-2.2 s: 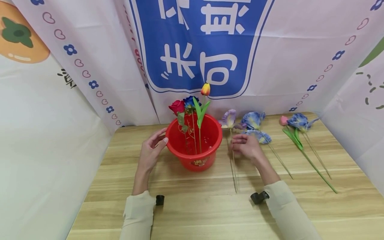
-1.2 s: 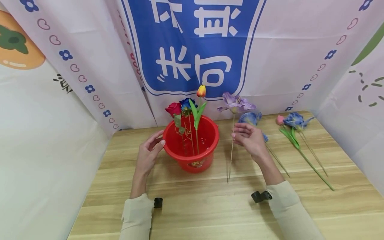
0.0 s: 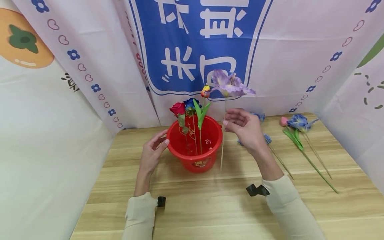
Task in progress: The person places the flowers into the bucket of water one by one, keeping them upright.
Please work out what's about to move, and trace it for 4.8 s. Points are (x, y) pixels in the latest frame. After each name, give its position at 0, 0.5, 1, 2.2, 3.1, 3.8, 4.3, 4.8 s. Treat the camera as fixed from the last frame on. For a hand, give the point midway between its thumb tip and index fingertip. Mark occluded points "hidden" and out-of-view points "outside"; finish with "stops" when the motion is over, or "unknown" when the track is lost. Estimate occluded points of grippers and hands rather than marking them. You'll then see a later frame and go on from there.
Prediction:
purple iris flower: (228, 87) (213, 68) (204, 66) (185, 94) (184, 98) stops
right hand: (219, 117) (206, 100) (197, 96) (184, 118) (191, 120) (227, 123) (250, 129) (257, 134)

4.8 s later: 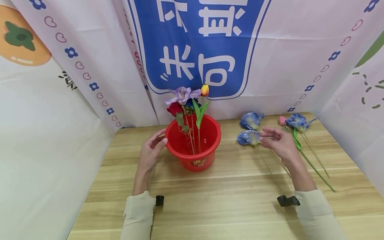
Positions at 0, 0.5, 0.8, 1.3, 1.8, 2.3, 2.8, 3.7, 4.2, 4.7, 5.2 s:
blue iris flower: (251, 139) (251, 139) (251, 139) (251, 139) (255, 139) (254, 126) (255, 123) (240, 96) (227, 80) (217, 72) (204, 74)
right hand: (256, 133) (257, 138) (256, 143) (255, 149) (254, 156) (252, 148) (250, 143) (233, 121) (220, 107) (209, 99) (197, 99)

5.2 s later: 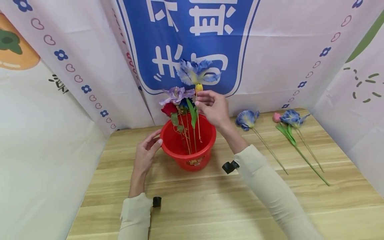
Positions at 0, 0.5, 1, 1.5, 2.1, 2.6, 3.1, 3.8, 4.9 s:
blue iris flower: (196, 74) (193, 87) (188, 95) (184, 95) stops
right hand: (191, 99) (188, 108) (185, 115) (187, 117) (189, 118) (208, 118) (240, 120) (261, 125) (262, 138)

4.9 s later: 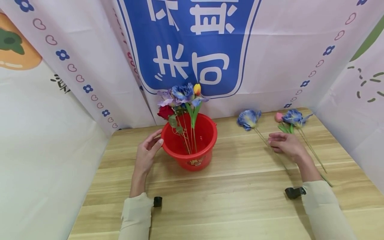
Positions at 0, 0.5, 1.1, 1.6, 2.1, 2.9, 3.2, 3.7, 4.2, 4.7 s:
blue iris flower: (250, 119) (250, 121) (250, 121) (249, 121) (251, 110) (254, 95) (253, 95) (247, 95) (240, 89) (229, 80)
right hand: (263, 138) (260, 143) (257, 144) (257, 145) (255, 140) (252, 132) (251, 132) (246, 134) (236, 132) (224, 126)

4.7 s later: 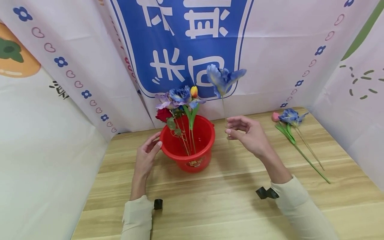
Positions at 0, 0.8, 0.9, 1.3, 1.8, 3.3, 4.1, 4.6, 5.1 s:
blue iris flower: (223, 81) (203, 50) (203, 48) (191, 52) (175, 71) (176, 91) (178, 95) stops
right hand: (221, 127) (200, 106) (200, 105) (193, 105) (182, 114) (180, 126) (185, 125) (203, 122) (228, 125)

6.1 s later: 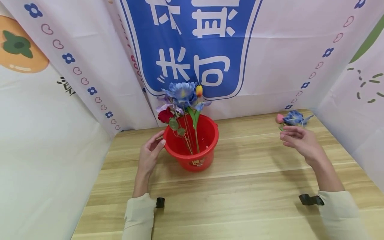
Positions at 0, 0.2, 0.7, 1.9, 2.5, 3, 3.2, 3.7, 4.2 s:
pink tulip with green leaves: (282, 127) (282, 127) (282, 127) (297, 144) (296, 139) (295, 133) (292, 131) (285, 125) (267, 113)
right hand: (275, 132) (285, 133) (293, 138) (292, 151) (292, 146) (289, 142) (288, 139) (279, 133) (261, 124)

